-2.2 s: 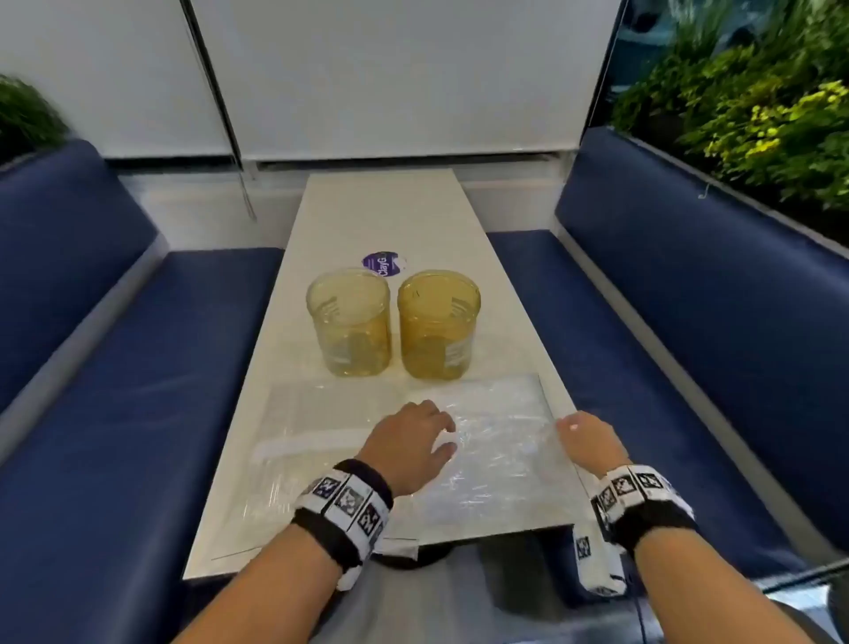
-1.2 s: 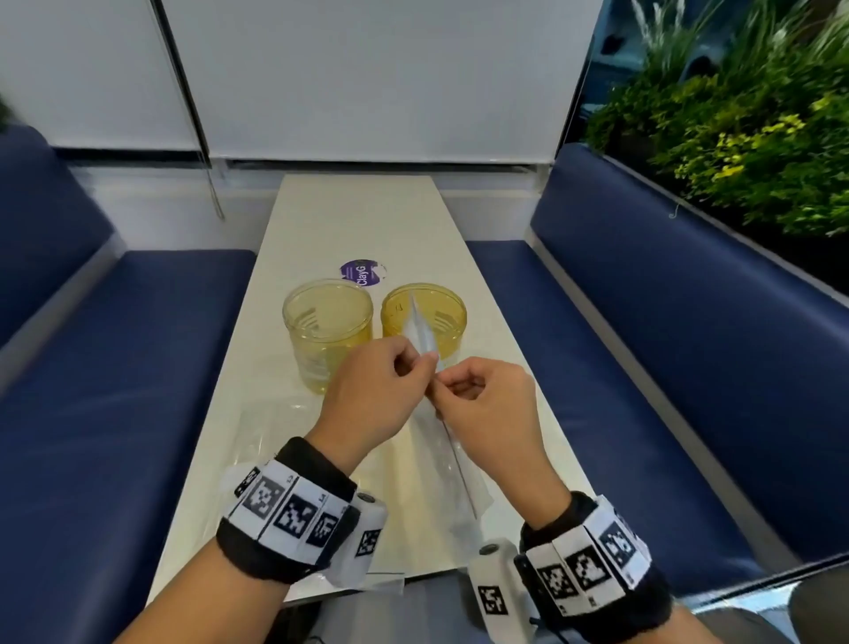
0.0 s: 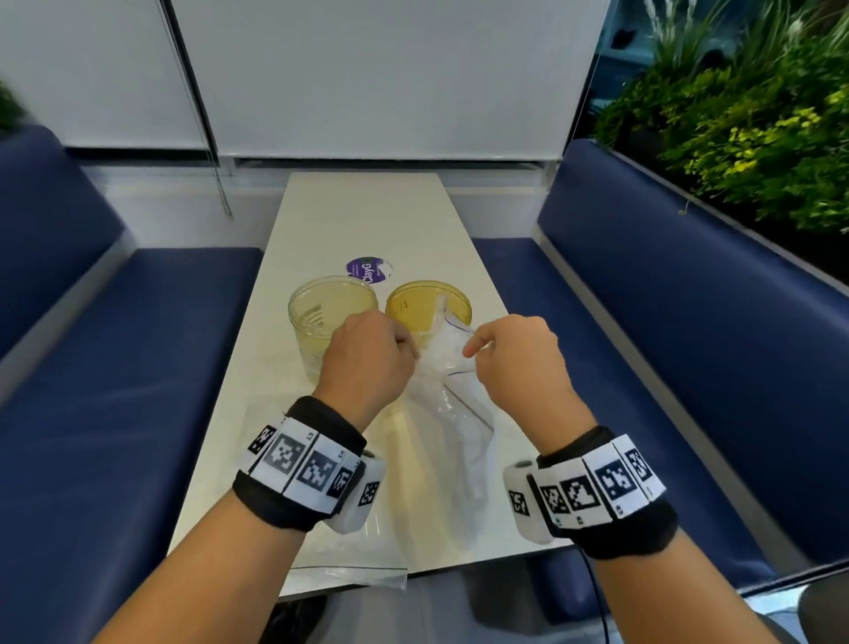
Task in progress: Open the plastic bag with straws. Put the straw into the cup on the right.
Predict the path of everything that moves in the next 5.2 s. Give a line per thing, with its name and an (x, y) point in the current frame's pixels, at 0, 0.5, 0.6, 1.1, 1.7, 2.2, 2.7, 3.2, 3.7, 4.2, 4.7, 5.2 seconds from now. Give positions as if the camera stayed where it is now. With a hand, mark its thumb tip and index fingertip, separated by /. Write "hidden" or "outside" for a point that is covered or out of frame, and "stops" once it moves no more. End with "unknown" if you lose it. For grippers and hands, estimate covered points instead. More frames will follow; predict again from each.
clear zip plastic bag: (448, 418) (453, 417) (451, 423) (451, 429) (437, 444) (435, 446) (415, 460) (414, 426) (409, 424) (414, 421) (410, 441) (412, 447)
bunch of wrapped straws: hidden hidden hidden hidden (405, 340) (390, 351) (388, 278) (518, 95) (437, 298) (432, 302) stops
left hand: (391, 348)/(409, 370) (377, 376)/(389, 332) (374, 383)/(395, 333) (397, 393)/(412, 327) (472, 386)/(408, 337) (419, 352)/(411, 345) (439, 382)/(401, 356) (400, 379)/(368, 353) (387, 369)/(364, 344) (349, 353)/(357, 330) (330, 359)/(352, 328) (410, 392)/(366, 337)
right hand: (495, 348)/(474, 356) (541, 350)/(508, 328) (544, 360)/(507, 340) (413, 356)/(450, 329) (380, 303)/(400, 301) (349, 343)/(392, 343) (347, 229)/(369, 258) (499, 30)/(489, 71) (408, 270)/(436, 284) (414, 234)/(431, 214) (378, 411)/(373, 368) (377, 322)/(385, 322)

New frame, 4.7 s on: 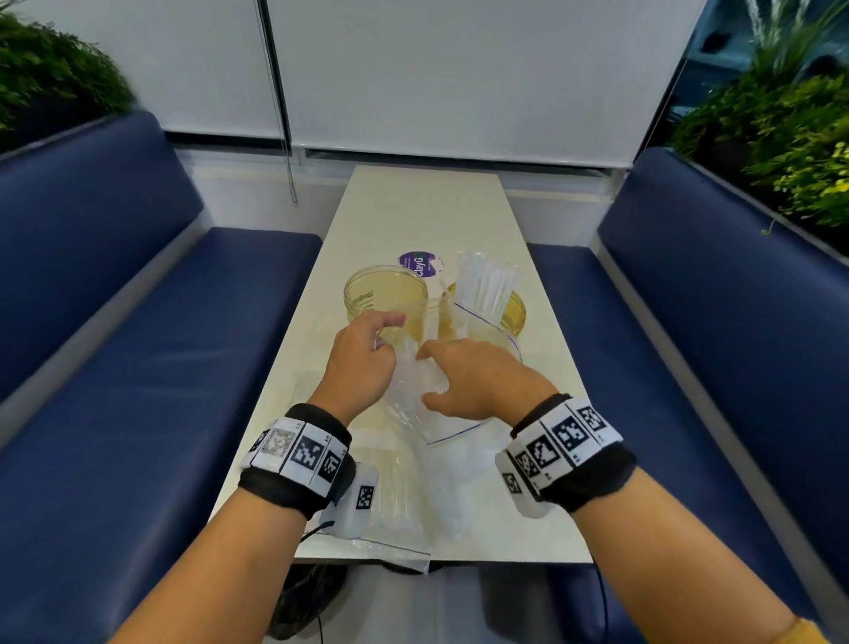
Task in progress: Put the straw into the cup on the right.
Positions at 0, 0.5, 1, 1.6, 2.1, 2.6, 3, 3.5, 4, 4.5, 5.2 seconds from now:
clear zip plastic bag: (447, 432) (448, 436) (443, 436) (444, 444) (442, 419) (446, 415) (453, 413) (448, 421) (447, 429) (443, 441) (435, 446)
bunch of wrapped straws: hidden (433, 354) (407, 315) (434, 201) (543, 171) (500, 282) hidden hidden hidden hidden hidden
bunch of wrapped straws: hidden hidden hidden hidden hidden hidden hidden hidden (420, 387) (422, 336) (417, 302)
left hand: (380, 342)/(403, 315) (453, 382)/(416, 325) (427, 331)/(426, 313) (445, 349)/(416, 339) (416, 351)/(401, 335) (409, 340)/(405, 331) (397, 336)/(411, 317) (394, 345)/(413, 310) (383, 352)/(394, 313) (462, 362)/(413, 342) (456, 364)/(411, 344)
right hand: (419, 397)/(418, 356) (428, 311)/(435, 312) (357, 311)/(400, 305) (410, 161)/(425, 212) (540, 106)/(536, 151) (472, 262)/(499, 275) (481, 253)/(479, 263) (439, 382)/(450, 351) (410, 368)/(417, 343) (393, 280)/(401, 278) (394, 272)/(415, 298)

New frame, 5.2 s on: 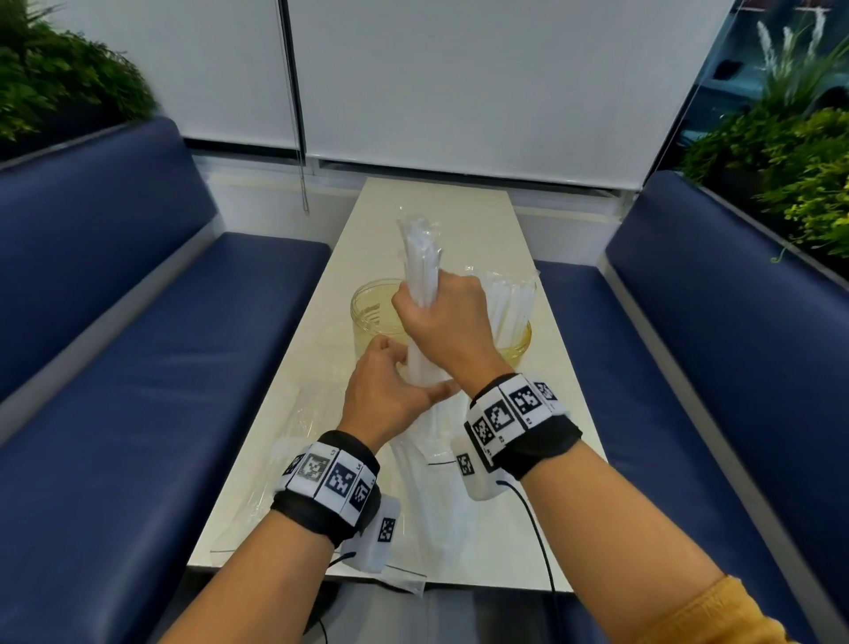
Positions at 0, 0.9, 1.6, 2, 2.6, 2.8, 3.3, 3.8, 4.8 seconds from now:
clear zip plastic bag: (435, 465) (442, 434) (447, 435) (446, 433) (451, 451) (449, 447) (441, 454) (446, 457) (435, 456)
bunch of wrapped straws: (423, 319) (506, 267) hidden hidden hidden hidden hidden hidden hidden
bunch of wrapped straws: hidden hidden hidden hidden hidden (433, 405) (435, 355) (429, 338) (433, 282)
left hand: (460, 382)/(416, 360) (433, 381)/(413, 351) (437, 372)/(424, 354) (405, 368)/(417, 341) (417, 362)/(427, 331) (409, 365)/(430, 335) (462, 399)/(417, 345) (455, 366)/(436, 363) (444, 390)/(408, 366)
right hand: (401, 288)/(422, 315) (495, 237)/(504, 261) (483, 273)/(485, 265) (479, 279)/(479, 271) (421, 403)/(456, 372) (421, 388)/(446, 357) (418, 328)/(430, 339) (392, 236)/(406, 204) (424, 187)/(418, 230)

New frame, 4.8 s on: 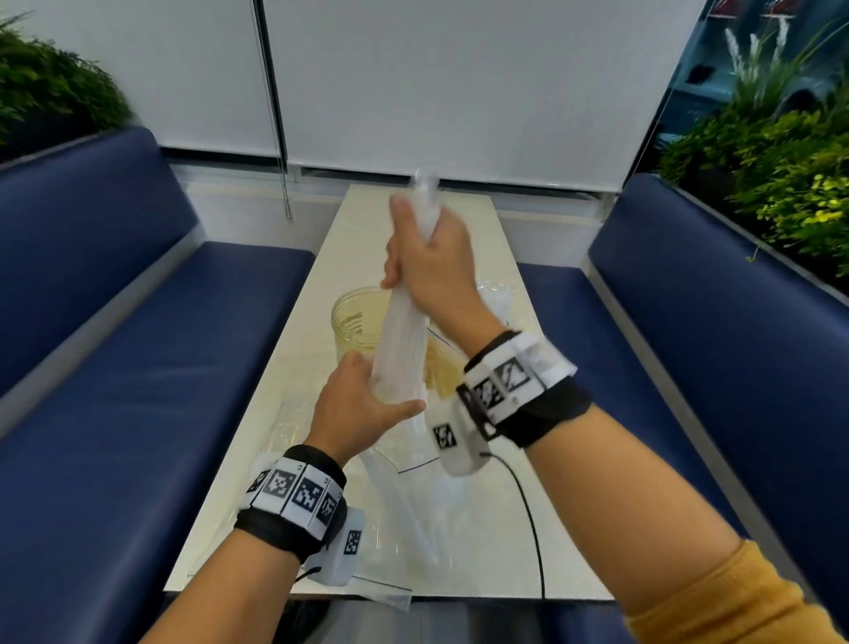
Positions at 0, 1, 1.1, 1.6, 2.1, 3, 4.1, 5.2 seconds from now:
clear zip plastic bag: (418, 467) (419, 439) (422, 440) (429, 440) (433, 454) (425, 458) (427, 455) (419, 446)
bunch of wrapped straws: (409, 292) (475, 304) hidden hidden hidden hidden hidden hidden
bunch of wrapped straws: hidden hidden hidden hidden hidden (420, 427) (397, 338) (473, 300)
left hand: (426, 400)/(389, 377) (400, 372)/(390, 362) (403, 371)/(393, 362) (381, 381)/(391, 352) (399, 376)/(411, 334) (407, 394)/(393, 347) (411, 363)/(412, 373) (392, 372)/(386, 376)
right hand: (396, 197)/(392, 240) (474, 259)/(471, 241) (462, 275)/(462, 277) (455, 292)/(457, 287) (414, 384)/(440, 388) (409, 356)/(426, 384) (358, 290)/(377, 277) (469, 263)/(468, 251)

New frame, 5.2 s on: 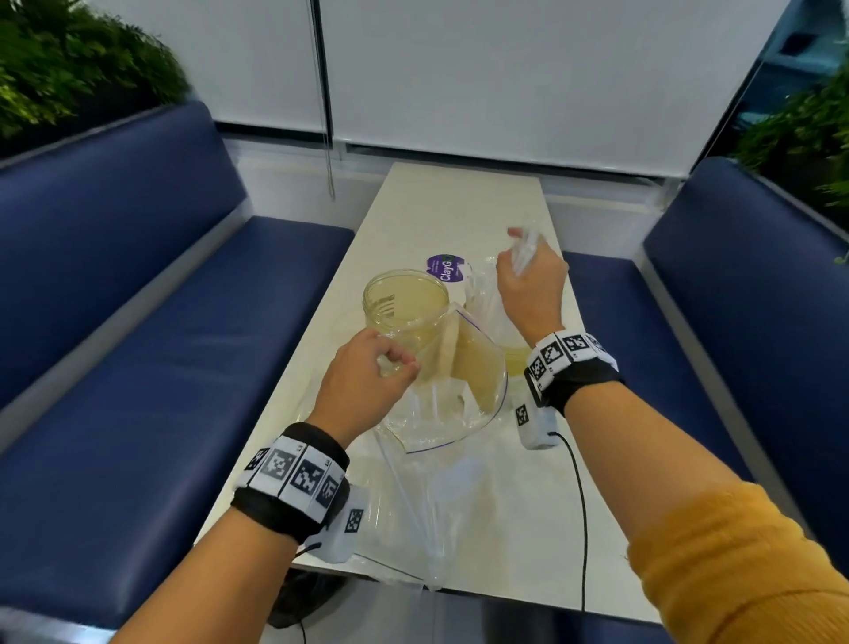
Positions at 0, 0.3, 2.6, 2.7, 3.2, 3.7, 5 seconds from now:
clear zip plastic bag: (440, 438) (443, 432) (456, 453) (453, 451) (467, 445) (454, 453) (457, 453)
thin bunch of wrapped straws: hidden hidden hidden hidden (457, 364) (439, 302) (440, 287)
left hand: (418, 360)/(412, 363) (417, 350)/(412, 354) (423, 392)/(459, 331) (433, 390)/(438, 323) (430, 357)/(425, 327) (460, 350)/(450, 366) (457, 349)/(439, 351)
right hand: (508, 249)/(508, 237) (509, 247)/(501, 244) (451, 407)/(446, 419) (439, 395)/(442, 414) (439, 289)/(429, 332) (412, 256)/(400, 278) (415, 244)/(430, 286)

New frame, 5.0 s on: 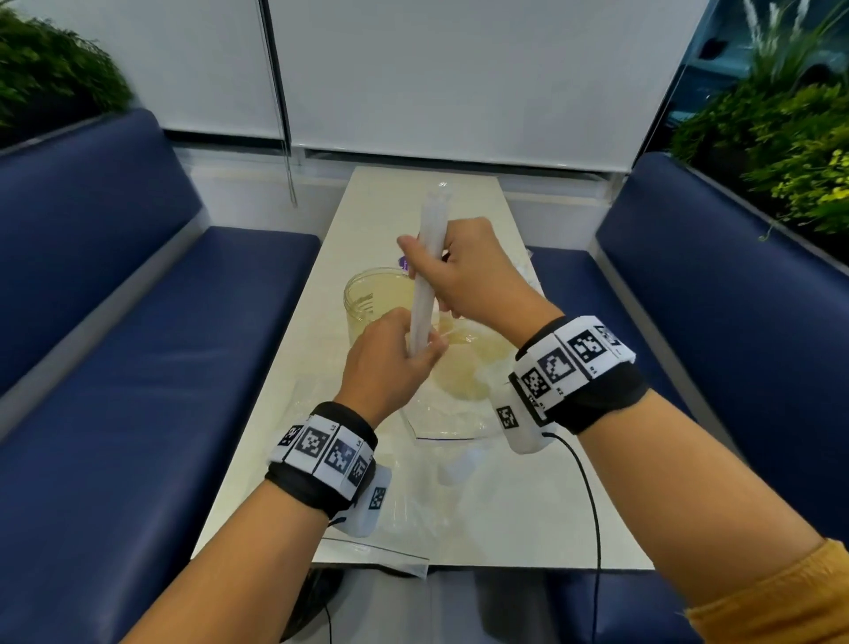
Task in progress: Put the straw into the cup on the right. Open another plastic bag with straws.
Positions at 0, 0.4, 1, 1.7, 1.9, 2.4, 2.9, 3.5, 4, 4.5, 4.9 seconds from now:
clear zip plastic bag: (454, 432) (420, 409) (407, 393) (416, 396) (417, 398) (451, 393) (488, 365) (496, 389) (504, 466) (526, 479) (526, 479)
thin bunch of wrapped straws: (427, 276) (543, 168) (495, 285) hidden hidden hidden hidden hidden hidden hidden hidden
left hand: (446, 335)/(428, 338) (362, 365)/(366, 331) (333, 347)/(355, 320) (346, 345)/(367, 319) (350, 347)/(370, 322) (386, 333)/(394, 307) (391, 308)/(390, 294) (396, 380)/(378, 340) (428, 404)/(423, 346) (263, 442)/(241, 436) (247, 477)/(251, 492)
right hand: (403, 237)/(418, 276) (546, 104)/(540, 160) (481, 257)/(501, 220) (491, 261)/(499, 265) (478, 240)/(485, 227) (446, 248)/(460, 283) (545, 261)/(534, 270) (639, 325)/(619, 367) (485, 445)/(499, 405) (453, 442)/(465, 418) (308, 537)/(310, 469)

